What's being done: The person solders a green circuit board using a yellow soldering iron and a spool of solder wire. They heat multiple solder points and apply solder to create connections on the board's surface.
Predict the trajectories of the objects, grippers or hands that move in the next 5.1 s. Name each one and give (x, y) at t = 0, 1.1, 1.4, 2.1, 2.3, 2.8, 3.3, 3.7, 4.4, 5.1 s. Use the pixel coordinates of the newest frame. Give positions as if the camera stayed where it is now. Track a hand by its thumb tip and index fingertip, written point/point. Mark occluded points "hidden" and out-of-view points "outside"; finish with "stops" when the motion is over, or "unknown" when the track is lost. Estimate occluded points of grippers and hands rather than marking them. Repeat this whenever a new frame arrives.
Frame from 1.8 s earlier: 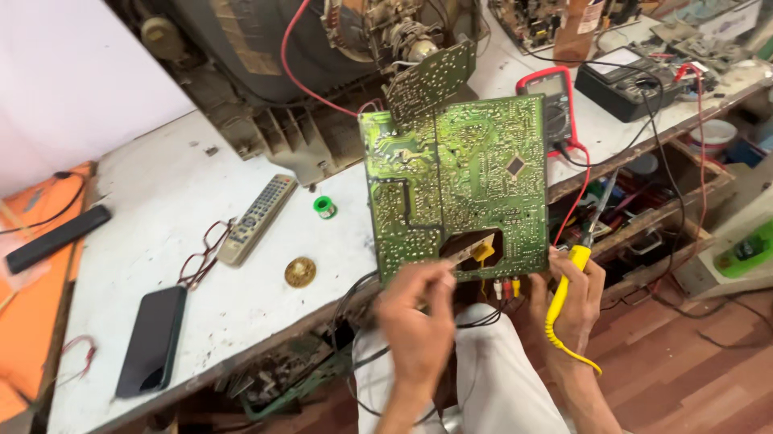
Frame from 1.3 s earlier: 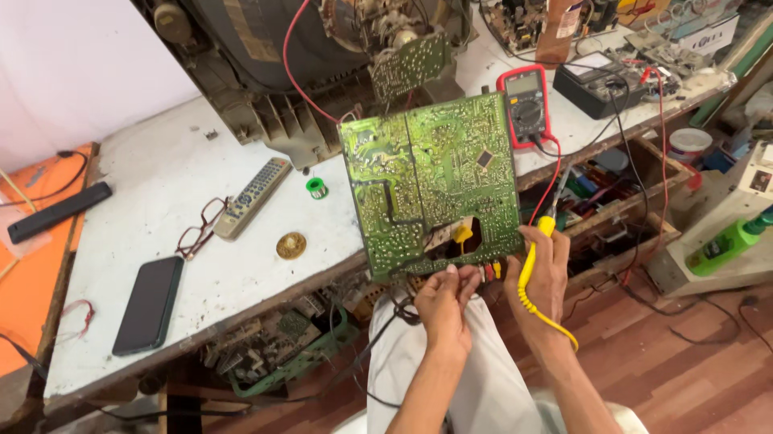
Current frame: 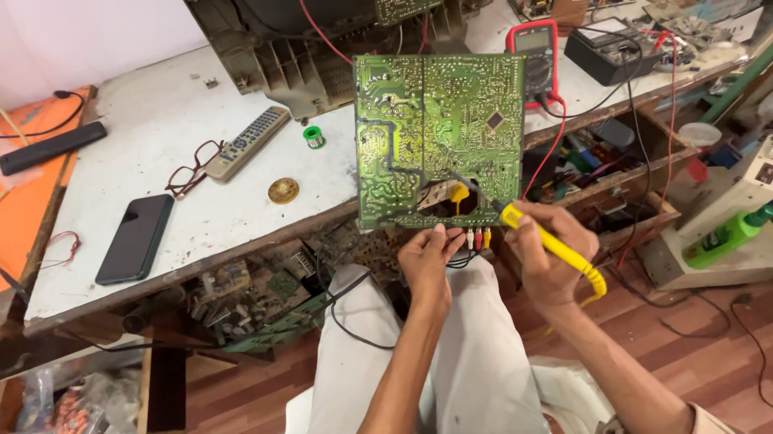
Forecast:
yellow soldering iron: (519, 221) (506, 227) (509, 226) (511, 226) (507, 227) (502, 225) (501, 223) (499, 223) stops
right hand: (528, 213)/(521, 205) (512, 226)/(511, 213) (516, 226)/(515, 211) (518, 224)/(518, 213) (514, 227)/(514, 215) (509, 224)/(507, 211) (507, 224)/(506, 209) (507, 223)/(506, 209) (505, 227)/(504, 213) (500, 226)/(498, 210)

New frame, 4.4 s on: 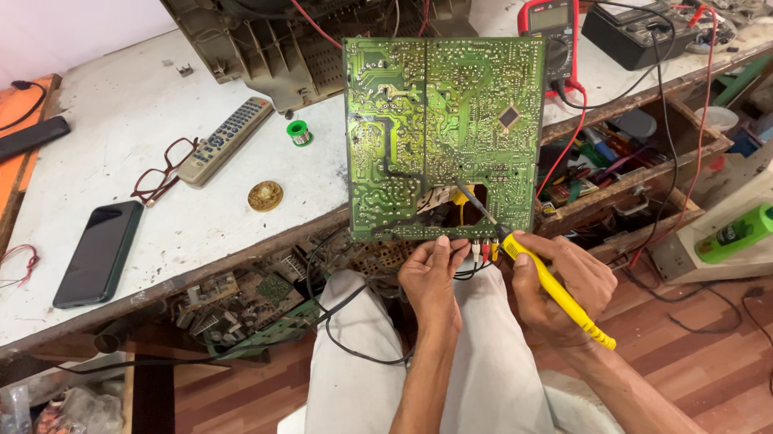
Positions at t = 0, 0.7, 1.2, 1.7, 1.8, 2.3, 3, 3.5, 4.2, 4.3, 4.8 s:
yellow soldering iron: (517, 251) (513, 250) (511, 249) (506, 249) (503, 250) stops
right hand: (526, 251)/(525, 235) (521, 251)/(518, 232) (521, 251)/(518, 232) (513, 251)/(511, 231) (508, 253)/(506, 233) (511, 253)/(509, 233) (509, 252)/(507, 234) (509, 247)/(512, 232) (508, 251)/(508, 233) stops

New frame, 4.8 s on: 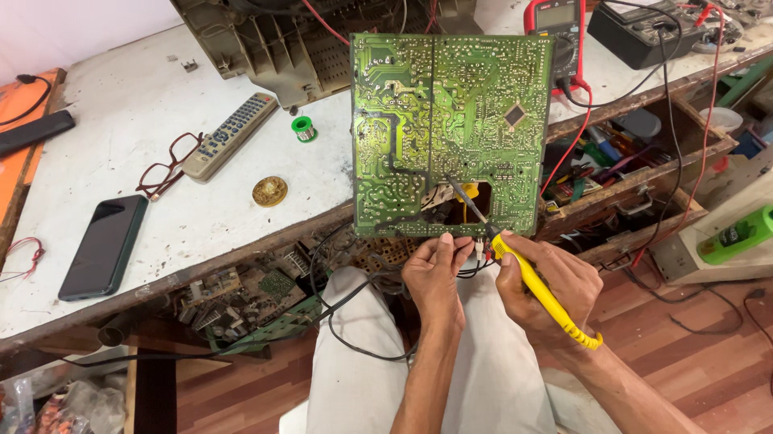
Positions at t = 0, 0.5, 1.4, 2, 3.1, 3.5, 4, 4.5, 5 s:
yellow soldering iron: (504, 250) (504, 248) (507, 248) (513, 241) (514, 235) (514, 235) (517, 232) (519, 229) (508, 240)
right hand: (511, 251)/(510, 233) (511, 247)/(514, 232) (510, 246)/(513, 231) (517, 241)/(521, 222) (515, 235)/(521, 217) (513, 237)/(520, 218) (522, 234)/(527, 213) (526, 233)/(526, 214) (516, 241)/(519, 224)

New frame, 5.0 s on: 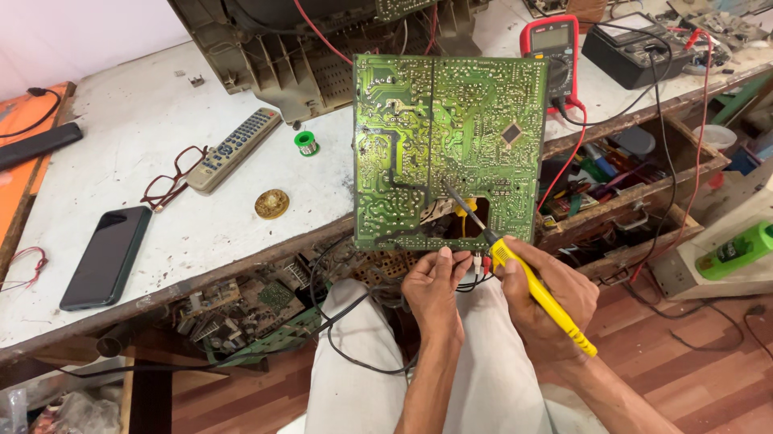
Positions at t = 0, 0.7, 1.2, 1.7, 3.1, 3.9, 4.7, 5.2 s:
yellow soldering iron: (505, 256) (501, 259) (504, 257) (505, 257) (478, 249) (461, 224) (503, 211) (502, 232)
green spool of solder wire: (307, 143) (307, 143) (307, 143) (307, 143) (307, 163) (400, 247) (385, 261) (284, 262)
left hand: (445, 249)/(456, 254) (449, 254)/(464, 259) (452, 253)/(468, 256) (464, 281)/(451, 266) (323, 170)/(324, 151) (426, 255)/(428, 234) (423, 249)/(414, 249) (319, 231)/(319, 234)
right hand: (512, 257)/(515, 239) (507, 263)/(511, 242) (510, 263)/(517, 241) (512, 262)/(518, 242) (469, 268)/(473, 250) (443, 240)/(449, 235) (476, 231)/(495, 224) (476, 240)/(491, 243)

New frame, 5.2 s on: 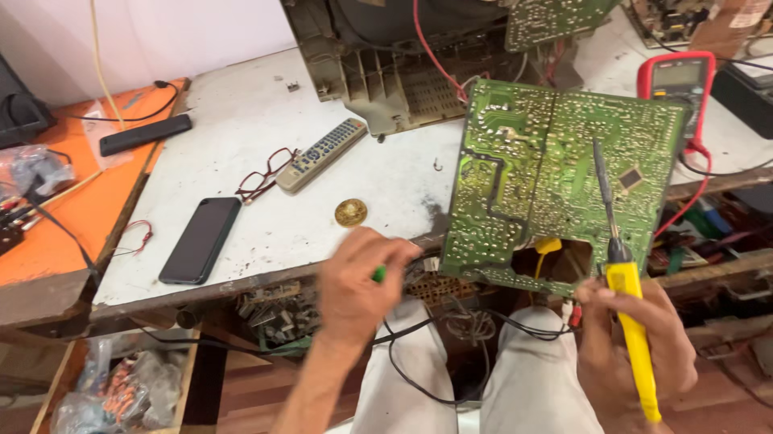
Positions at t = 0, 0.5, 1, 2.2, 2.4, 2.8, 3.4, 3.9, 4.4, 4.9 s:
yellow soldering iron: (624, 282) (600, 290) (597, 292) (633, 277) (636, 280) (634, 273) (627, 270) (618, 261) stops
green spool of solder wire: (379, 274) hidden hidden (496, 118) (501, 113) (500, 123) stops
left hand: (414, 246)/(413, 249) (326, 220)/(329, 223) (329, 219)/(334, 218) (508, 131)/(493, 128) (517, 129)/(497, 123) (510, 138)/(495, 129) stops
right hand: (589, 285)/(610, 293) (561, 292)/(590, 295) (559, 291)/(587, 293) (649, 287)/(656, 263) (646, 287)/(657, 264) (652, 279)/(656, 262) (637, 276)/(640, 257) (627, 268)/(634, 249) stops

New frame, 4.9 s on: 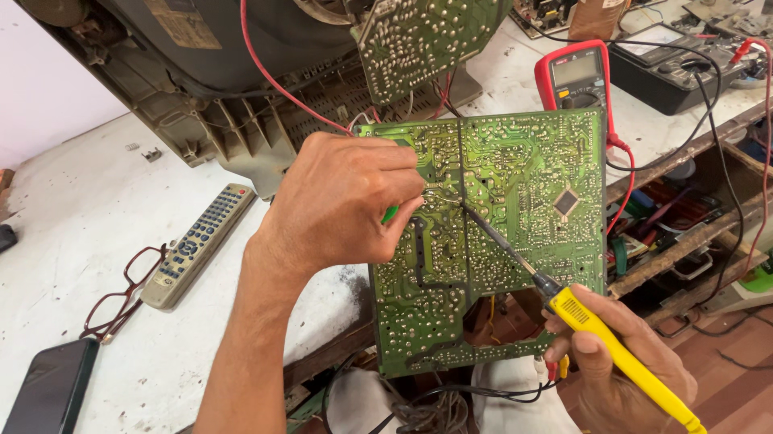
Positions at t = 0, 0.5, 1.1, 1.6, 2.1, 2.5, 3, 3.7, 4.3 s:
yellow soldering iron: (574, 311) (573, 312) (574, 312) (571, 309) (572, 309) (577, 315) (567, 319) (550, 330) (547, 333)
right hand: (585, 321)/(584, 290) (585, 320)/(584, 289) (586, 318)/(584, 288) (582, 320)/(582, 287) (582, 318)/(582, 286) (591, 322)/(587, 292) (576, 323)/(581, 294) (549, 336)/(566, 306) (545, 339)/(559, 307)

